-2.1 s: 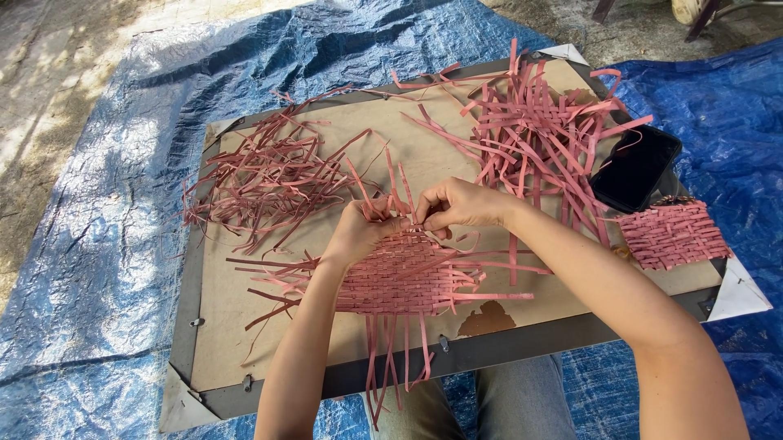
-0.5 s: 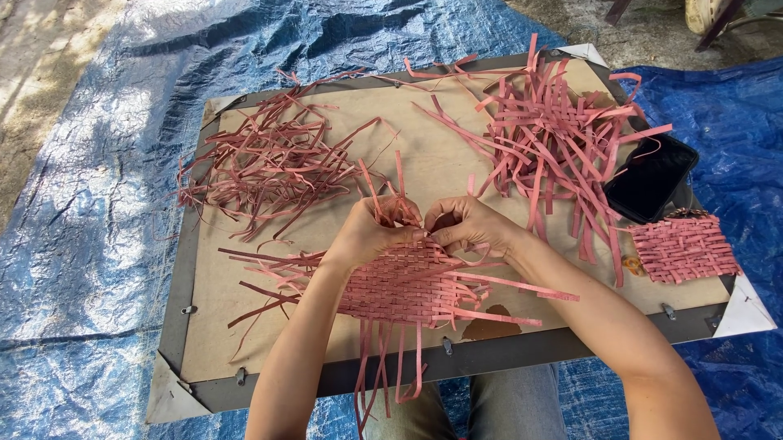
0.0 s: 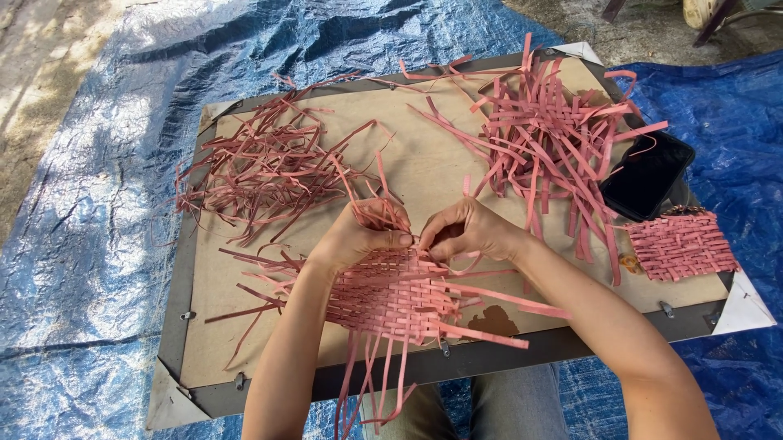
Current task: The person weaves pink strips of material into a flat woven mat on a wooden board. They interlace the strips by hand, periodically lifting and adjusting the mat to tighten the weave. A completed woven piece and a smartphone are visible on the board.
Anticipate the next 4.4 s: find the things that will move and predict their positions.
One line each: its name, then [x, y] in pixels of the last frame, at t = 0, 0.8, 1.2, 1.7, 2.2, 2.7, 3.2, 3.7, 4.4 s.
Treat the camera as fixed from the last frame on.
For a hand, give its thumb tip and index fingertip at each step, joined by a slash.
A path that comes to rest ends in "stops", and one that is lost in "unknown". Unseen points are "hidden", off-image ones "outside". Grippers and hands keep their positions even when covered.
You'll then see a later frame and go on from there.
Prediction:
pink woven mat with loose strip ends: [389, 291] [396, 295] [395, 288] [398, 279] [399, 279] [401, 290] [397, 298] stops
left hand: [415, 243]/[410, 225] [418, 246]/[412, 225] [417, 238]/[411, 219] [416, 228]/[410, 215] [411, 229]/[410, 218] [418, 237]/[416, 227] [416, 245]/[416, 230] [426, 253]/[424, 240] [428, 254]/[425, 238]
right hand: [431, 257]/[425, 243] [424, 245]/[427, 238] [428, 246]/[430, 236] [432, 229]/[430, 226] [425, 244]/[422, 225] [438, 244]/[433, 259] [429, 264]/[434, 265] [424, 281]/[421, 279] [429, 280]/[436, 273]

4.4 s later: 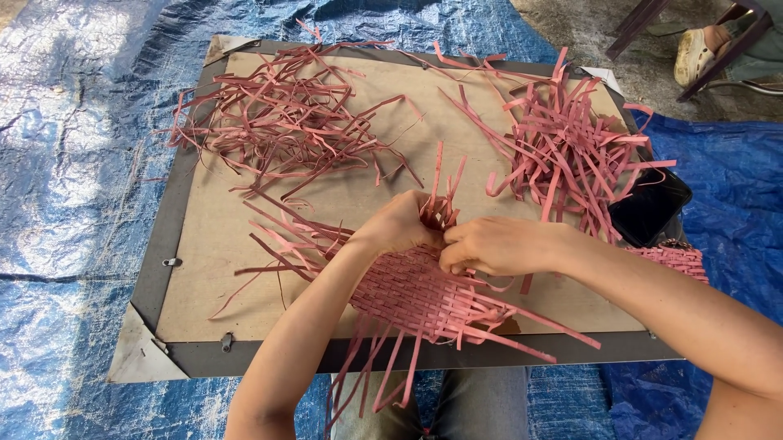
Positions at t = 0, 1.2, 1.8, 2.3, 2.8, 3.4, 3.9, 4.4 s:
pink woven mat with loose strip ends: [414, 292] [417, 268] [418, 267] [418, 263] [419, 263] [420, 265] [420, 266] [416, 271]
left hand: [452, 248]/[450, 231] [443, 221]/[439, 206] [446, 219]/[441, 202] [447, 218]/[440, 204] [445, 213]/[434, 202] [447, 215]/[440, 206] [446, 218]/[440, 208] [446, 224]/[441, 215]
right hand: [454, 273]/[460, 268] [456, 243]/[456, 246] [456, 240]/[457, 235] [456, 236]/[455, 223] [457, 238]/[451, 209] [452, 232]/[451, 227] [456, 232]/[454, 222] [459, 239]/[461, 242]

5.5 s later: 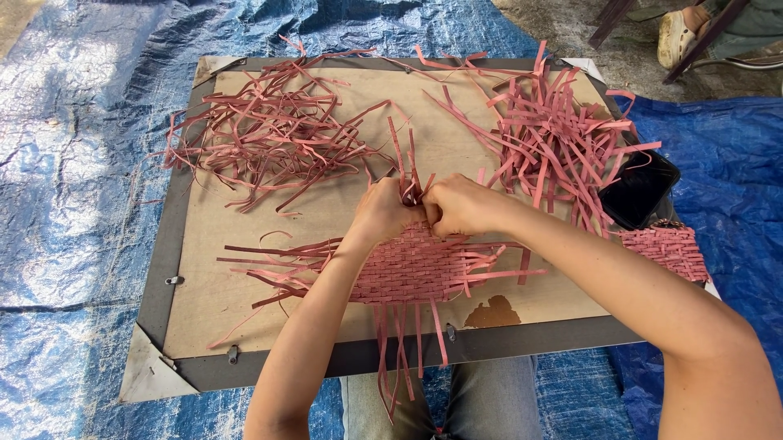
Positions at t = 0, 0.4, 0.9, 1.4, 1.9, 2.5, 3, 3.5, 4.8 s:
pink woven mat with loose strip ends: [407, 265] [408, 264] [407, 260] [407, 262] [406, 263] [406, 262] [407, 260] [411, 261] [367, 231]
left hand: [430, 215]/[421, 208] [427, 211]/[419, 207] [426, 208]/[420, 203] [430, 212]/[419, 203] [436, 226]/[430, 195] [435, 230]/[425, 198] [428, 231]/[418, 198] [439, 226]/[431, 204] [373, 180]/[356, 164]
right hand: [438, 233]/[438, 231] [439, 231]/[440, 225] [435, 225]/[434, 210] [444, 229]/[433, 215] [442, 227]/[433, 212] [442, 223]/[430, 196] [438, 216]/[434, 222] [436, 209]/[435, 202] [431, 258]/[418, 234]

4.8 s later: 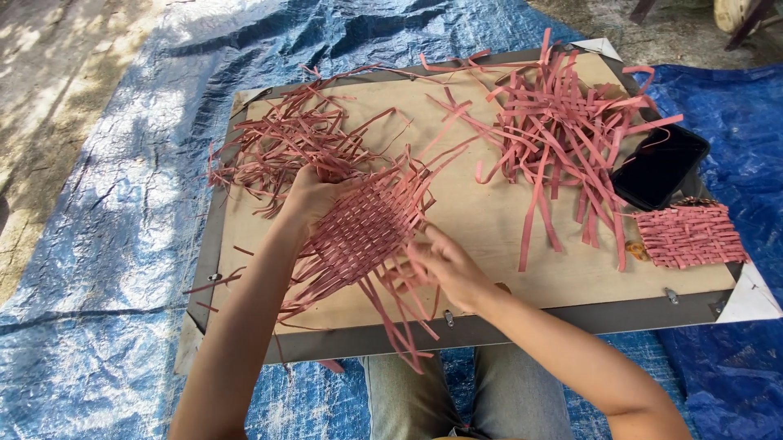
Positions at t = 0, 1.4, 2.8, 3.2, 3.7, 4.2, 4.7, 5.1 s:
pink woven mat with loose strip ends: [361, 229] [396, 212] [389, 204] [395, 217] stops
left hand: [362, 182]/[348, 169] [369, 219]/[368, 204] [389, 227]/[386, 215] [370, 279]/[382, 286] [410, 235]/[426, 222] [411, 240]/[427, 226] stops
right hand: [416, 249]/[409, 229] [485, 142]/[473, 143] [447, 212]/[452, 206] [430, 220]/[456, 222] [448, 219]/[442, 216] [451, 215]/[445, 214] [442, 212]/[437, 212] [440, 211]/[439, 217]

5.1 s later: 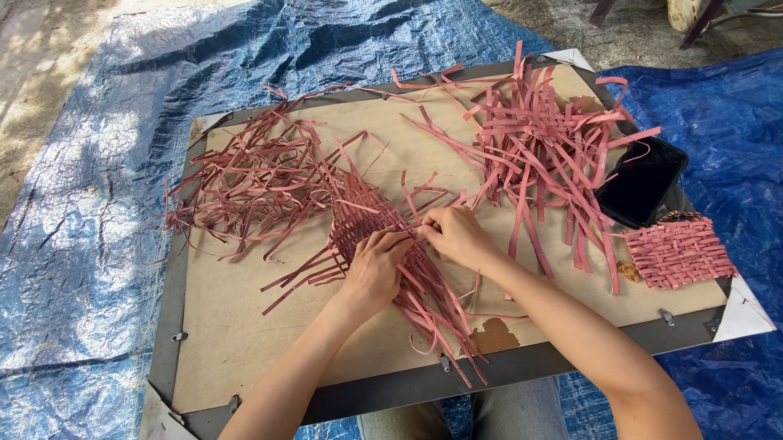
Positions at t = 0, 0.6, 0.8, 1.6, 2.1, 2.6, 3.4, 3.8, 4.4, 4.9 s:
left hand: [399, 261]/[411, 245] [411, 230]/[409, 226] [416, 226]/[410, 224] [411, 224]/[410, 214] [408, 230]/[412, 214] [400, 219]/[404, 208] [398, 216]/[401, 211] [381, 209]/[390, 210] [389, 213]/[410, 202] [412, 209]/[405, 207]
right hand: [424, 228]/[424, 234] [430, 228]/[426, 226] [428, 226]/[424, 226] [427, 221]/[437, 209] [414, 222]/[409, 217] [423, 225]/[416, 223] [419, 233]/[417, 236] [414, 229]/[409, 217] [414, 229]/[415, 206] [415, 229]/[412, 209]

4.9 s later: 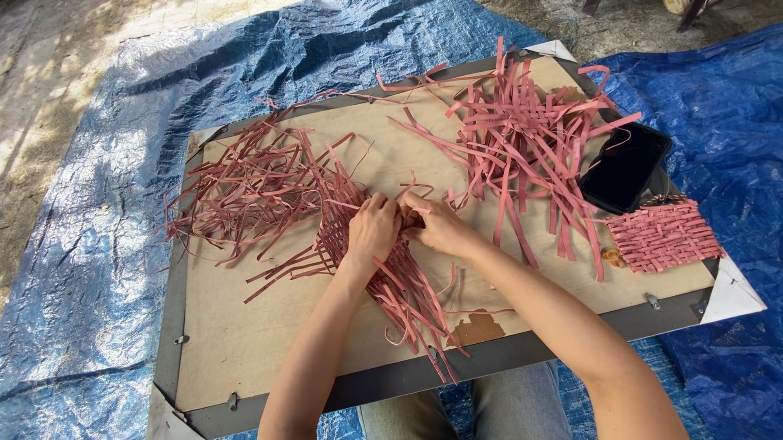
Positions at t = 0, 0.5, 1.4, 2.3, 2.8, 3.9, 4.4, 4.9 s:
pink woven mat with loose strip ends: [365, 235] [364, 238] [364, 238] [367, 237] [370, 238] [364, 233] [368, 218] [359, 214]
left hand: [400, 216]/[394, 214] [386, 220]/[389, 213] [371, 207]/[380, 198] [377, 197]/[375, 200] [362, 198]/[368, 192] [348, 267]/[330, 271] [348, 229]/[344, 212] [320, 220]/[354, 206]
right hand: [403, 235]/[398, 216] [400, 234]/[395, 214] [395, 235]/[395, 225] [413, 227]/[397, 224] [400, 237]/[389, 212] [399, 235]/[386, 199] [399, 229]/[394, 198] [396, 222]/[390, 179]

